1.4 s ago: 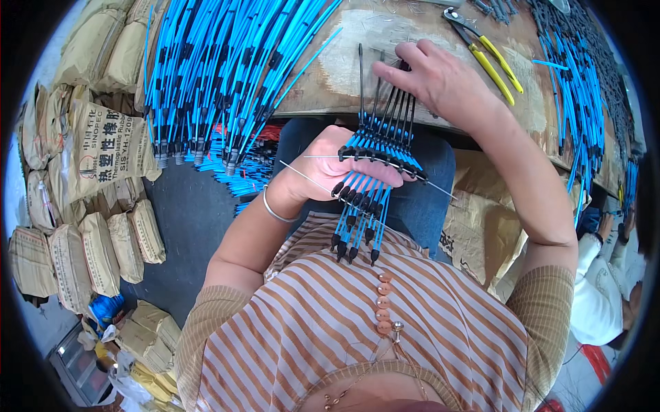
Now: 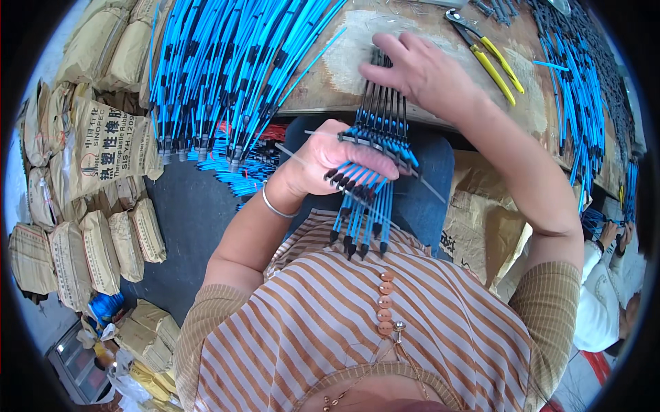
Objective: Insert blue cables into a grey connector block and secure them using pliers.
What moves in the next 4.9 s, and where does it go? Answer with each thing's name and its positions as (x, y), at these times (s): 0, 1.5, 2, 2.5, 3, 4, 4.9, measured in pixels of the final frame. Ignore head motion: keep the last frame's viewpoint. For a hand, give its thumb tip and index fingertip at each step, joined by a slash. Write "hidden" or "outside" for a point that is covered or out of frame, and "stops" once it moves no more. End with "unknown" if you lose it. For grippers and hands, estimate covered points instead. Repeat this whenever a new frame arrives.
bundle of blue and black cables: (373, 160) (386, 167) (368, 177) (372, 168) (378, 161) (386, 148) (384, 160)
left hand: (377, 177)/(390, 174) (374, 196)/(373, 166) (395, 156)/(403, 132) (343, 136)/(346, 122) (287, 135)/(287, 89) outside unknown
right hand: (404, 73)/(380, 65) (370, 169)/(390, 140) (357, 168)/(372, 140) (360, 162)/(375, 139) (367, 156)/(384, 138) (371, 153)/(386, 132) (372, 158)/(386, 135)

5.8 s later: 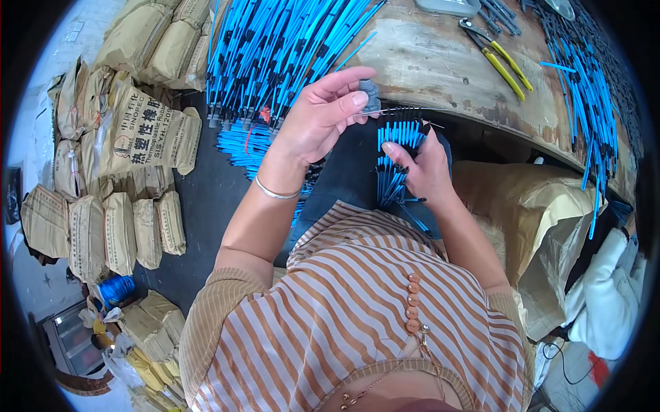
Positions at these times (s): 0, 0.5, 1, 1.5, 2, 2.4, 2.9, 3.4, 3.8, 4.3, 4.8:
bundle of blue and black cables: (396, 157) (399, 153) (397, 152) (400, 146) (398, 147) (395, 147) (387, 146) (378, 154) (375, 154) (377, 164) (380, 169)
grey connector block: (368, 97) (379, 95) (379, 97) (383, 91) (379, 94) (378, 97) (371, 96) (361, 104) (361, 101) (361, 123) (367, 125)
left hand: (356, 96)/(370, 72) (364, 96)/(376, 70) (366, 97)/(376, 73) (384, 117)/(385, 78) (386, 117)/(378, 77) (380, 121)/(376, 87) (374, 120)/(369, 86) (360, 123)/(361, 93) (362, 122)/(362, 93) (354, 140)/(366, 103) (359, 144)/(368, 113)
right hand: (387, 148)/(399, 131) (390, 145)/(403, 130) (389, 144)/(402, 128) (389, 138)/(405, 122) (387, 142)/(402, 127) (387, 141)/(400, 125) (383, 137)/(394, 126) (376, 134)/(386, 127) (372, 133)/(387, 126) (378, 147)/(382, 150) (379, 150)/(386, 157)

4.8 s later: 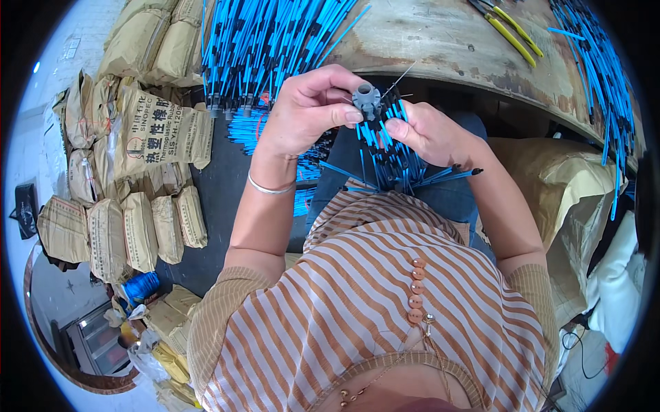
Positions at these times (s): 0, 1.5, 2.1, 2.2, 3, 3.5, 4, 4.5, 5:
bundle of blue and black cables: (386, 144) (386, 129) (379, 135) (378, 136) (369, 138) (361, 143) (359, 151) (365, 157) (358, 156)
grey connector block: (366, 98) (369, 71) (354, 84) (353, 86) (346, 77) (335, 97) (321, 91) (325, 117) (313, 105)
left hand: (359, 119)/(367, 85) (381, 94)/(354, 64) (364, 108)/(347, 71) (362, 110)/(345, 73) (361, 103)/(346, 74) (351, 116)/(354, 80) (348, 101)/(333, 79) (358, 138)/(350, 98) (352, 116)/(338, 90)
right hand: (383, 124)/(393, 132) (379, 108)/(380, 107) (383, 122)/(391, 110) (383, 121)/(391, 109) (373, 114)/(384, 91) (366, 122)/(376, 116) (355, 123)/(363, 115) (372, 143)/(373, 140) (358, 132)/(359, 133)

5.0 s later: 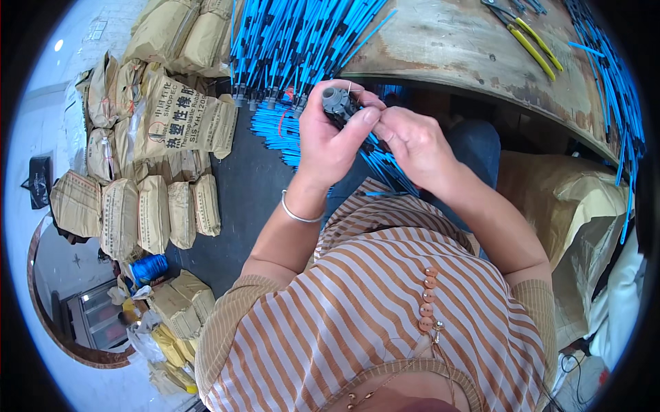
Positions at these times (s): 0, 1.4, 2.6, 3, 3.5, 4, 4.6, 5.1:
bundle of blue and black cables: (375, 154) (389, 152) (399, 160) (398, 163) (414, 173) (411, 163) (408, 182) (411, 181)
grey connector block: (335, 102) (358, 109) (396, 101) (408, 101) (438, 121) (437, 128) (424, 139) (422, 139)
yellow-handled pliers: (522, 33) (522, 33) (472, 107) (472, 122) (495, 145) (497, 151) (472, 194) (475, 194)
left hand: (372, 116)/(360, 90) (391, 120)/(388, 115) (436, 150)/(422, 100) (442, 151)/(429, 97) (450, 175)/(467, 120) (417, 139)/(461, 124) (439, 178)/(456, 135) (431, 173)/(451, 134)
right hand: (377, 131)/(379, 133) (401, 139)/(403, 129) (504, 113)/(477, 85) (514, 154)/(494, 114) (523, 197)/(511, 143) (528, 187)/(519, 135) (501, 256)/(479, 216) (500, 242)/(476, 197)

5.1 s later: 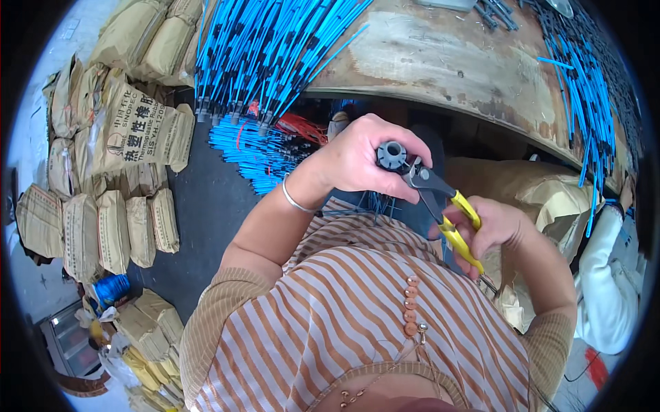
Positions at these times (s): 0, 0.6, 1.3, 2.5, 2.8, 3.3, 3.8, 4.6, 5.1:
bundle of blue and black cables: (379, 198) (380, 192) (381, 197) (361, 181) (360, 170) (357, 166) (339, 174) (354, 181) (365, 165)
grey connector block: (391, 156) (392, 140) (394, 147) (330, 140) (329, 124) (313, 137) (301, 151) (311, 146) (336, 120)
yellow-handled pliers: (445, 208) (451, 190) (465, 185) (387, 100) (383, 85) (449, 57) (451, 70) (451, 70) (447, 59)
left hand: (400, 189)/(420, 150) (414, 188)/(425, 155) (416, 183)/(420, 158) (369, 170)/(374, 137) (369, 166)/(374, 133) (356, 167)/(363, 121) (343, 181)/(355, 114) (355, 168)/(361, 123) (374, 144)/(369, 121)
right hand: (470, 249)/(443, 208) (479, 246)/(450, 193) (485, 219)/(476, 211) (368, 149)/(379, 108) (367, 141)/(377, 95) (434, 92)/(439, 65) (339, 157)/(338, 154) (357, 159)/(351, 151) (466, 72)/(468, 48)

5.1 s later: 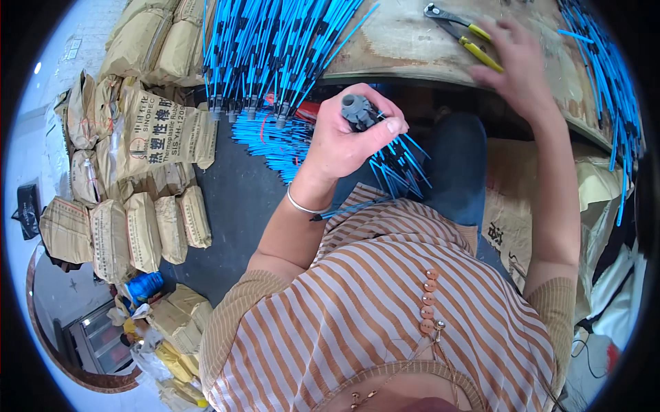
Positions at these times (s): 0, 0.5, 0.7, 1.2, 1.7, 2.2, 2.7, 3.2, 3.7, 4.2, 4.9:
bundle of blue and black cables: (390, 154) (381, 159) (384, 163) (388, 164) (395, 183) (393, 183) (396, 186) (400, 186) (405, 178) (390, 142) (451, 152)
grey connector block: (356, 108) (359, 111) (366, 107) (379, 105) (400, 128) (397, 126) (407, 130) (401, 134) (400, 121) (373, 92) (487, 79)
yellow-handled pliers: (467, 36) (496, 114) (469, 120) (461, 135) (471, 169) (475, 161) (475, 176) (471, 181) (472, 177) (509, 44) (490, 51)
left hand: (399, 131)/(391, 107) (404, 156)/(398, 104) (407, 156)/(402, 108) (412, 154)/(409, 113) (420, 189)/(436, 151) (419, 181)/(431, 144) (430, 179)/(435, 149) (424, 176)/(429, 151) (426, 169)/(434, 140) (388, 143)/(404, 79) (475, 148)/(458, 90)
right hand: (488, 49)/(488, 23) (473, 148)/(471, 87) (478, 134)/(464, 96) (488, 159)/(466, 129) (498, 230)/(475, 183) (498, 223)/(486, 167) (497, 235)/(478, 176) (497, 207)/(476, 176) (504, 220)/(489, 198) (519, 77)/(526, 60) (464, 112)/(483, 72)

